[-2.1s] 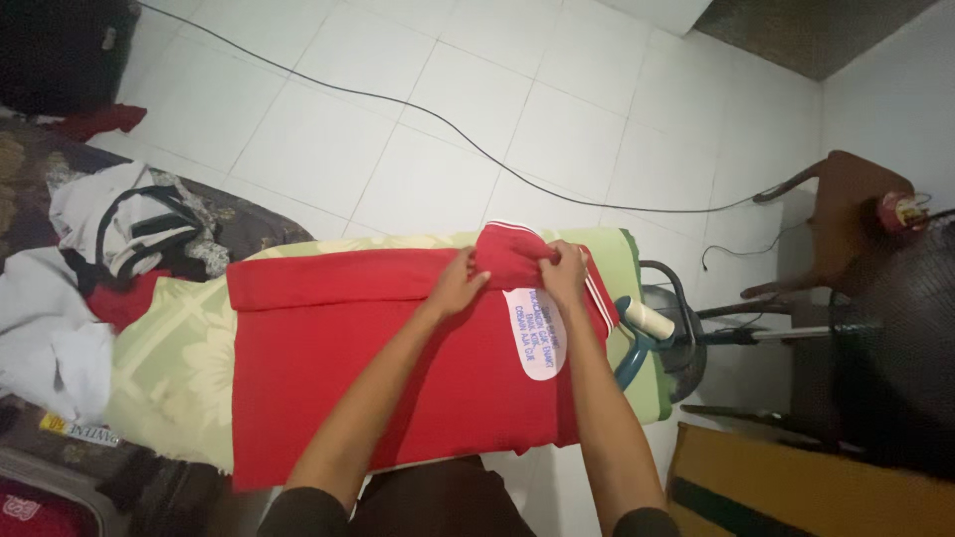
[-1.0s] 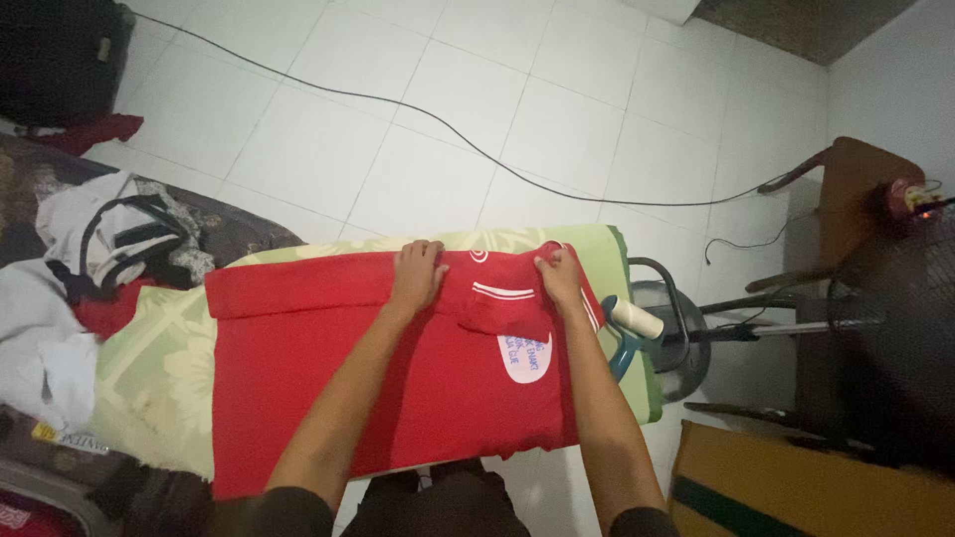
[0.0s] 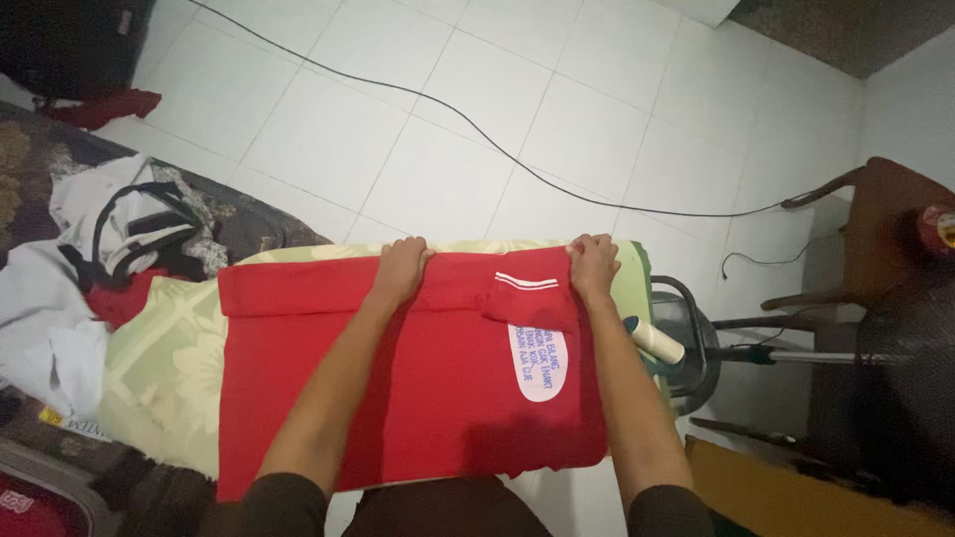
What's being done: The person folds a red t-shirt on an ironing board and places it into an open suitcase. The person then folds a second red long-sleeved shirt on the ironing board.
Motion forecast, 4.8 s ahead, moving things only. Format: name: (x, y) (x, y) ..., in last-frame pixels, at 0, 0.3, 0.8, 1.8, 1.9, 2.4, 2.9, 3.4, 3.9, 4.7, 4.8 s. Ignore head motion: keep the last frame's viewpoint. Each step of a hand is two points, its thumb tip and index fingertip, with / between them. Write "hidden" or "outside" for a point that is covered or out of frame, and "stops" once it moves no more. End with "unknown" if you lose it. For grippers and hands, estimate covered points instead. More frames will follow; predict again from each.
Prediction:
left hand: (431, 251)/(422, 255) (434, 252)/(423, 257) (464, 252)/(455, 251) (484, 290)/(475, 257) (499, 296)/(489, 265) (506, 294)/(508, 262) (502, 284)/(501, 270) (517, 312)/(513, 274) (492, 330)/(483, 291) (436, 377)/(420, 343) (429, 385)/(415, 351)
right hand: (568, 249)/(575, 246) (572, 243)/(577, 245) (525, 252)/(531, 248) (545, 265)/(565, 241) (550, 269)/(569, 245) (571, 292)/(577, 291) (575, 273)/(569, 269) (532, 297)/(556, 263) (505, 337)/(524, 303) (441, 409)/(447, 381) (430, 424)/(436, 397)

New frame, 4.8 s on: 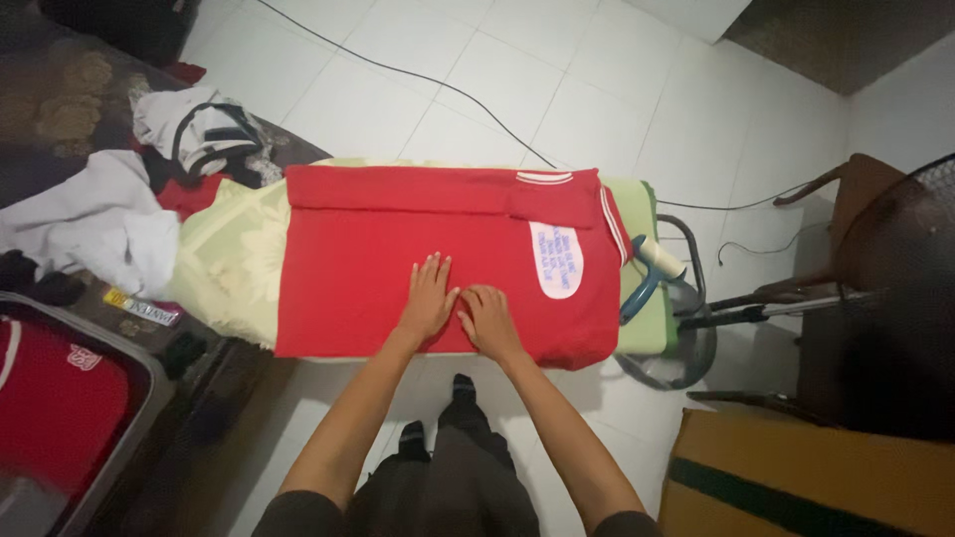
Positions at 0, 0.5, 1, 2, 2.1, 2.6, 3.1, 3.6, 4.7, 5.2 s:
red t-shirt with white-striped trim: (448, 263) (441, 259) (444, 263) (448, 240) (449, 234) (449, 235) (444, 235) (445, 236) (451, 233) (470, 234)
left hand: (457, 290)/(446, 258) (444, 334)/(430, 289) (424, 341)/(431, 310) (308, 278)/(302, 257) (301, 271)/(291, 253) (286, 246)/(267, 235) (290, 255)/(273, 235) (294, 264)/(288, 245) (458, 307)/(447, 270) (540, 316)/(537, 284)
right hand: (458, 314)/(464, 291) (450, 348)/(457, 322) (461, 339)/(462, 326) (531, 272)/(536, 264) (529, 255)/(536, 248) (516, 241)/(527, 237) (444, 281)/(445, 264) (434, 296)/(436, 291) (554, 296)/(570, 292) (580, 308)/(579, 301)

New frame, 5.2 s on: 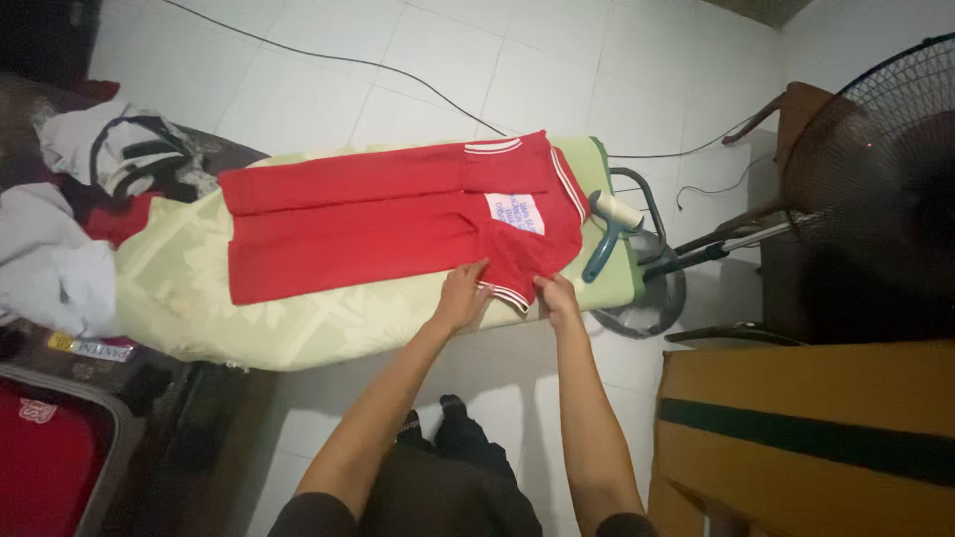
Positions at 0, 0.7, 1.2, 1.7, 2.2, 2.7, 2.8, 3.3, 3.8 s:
red t-shirt with white-striped trim: (410, 216) (393, 226) stops
left hand: (493, 287)/(485, 255) (467, 194)/(476, 188) (472, 234)/(466, 215) (470, 239)/(466, 214) (484, 200)/(481, 204) (442, 207)/(450, 214) (448, 209)/(455, 224) (462, 240)/(443, 213) (474, 245)/(464, 209)
right hand: (534, 273)/(532, 267) (552, 198)/(554, 193) (531, 242)/(539, 219) (521, 249)/(535, 217) (526, 251)/(540, 236) (555, 248)/(566, 240) (555, 246)/(564, 233) (537, 239)/(543, 227) (518, 246)/(530, 225)

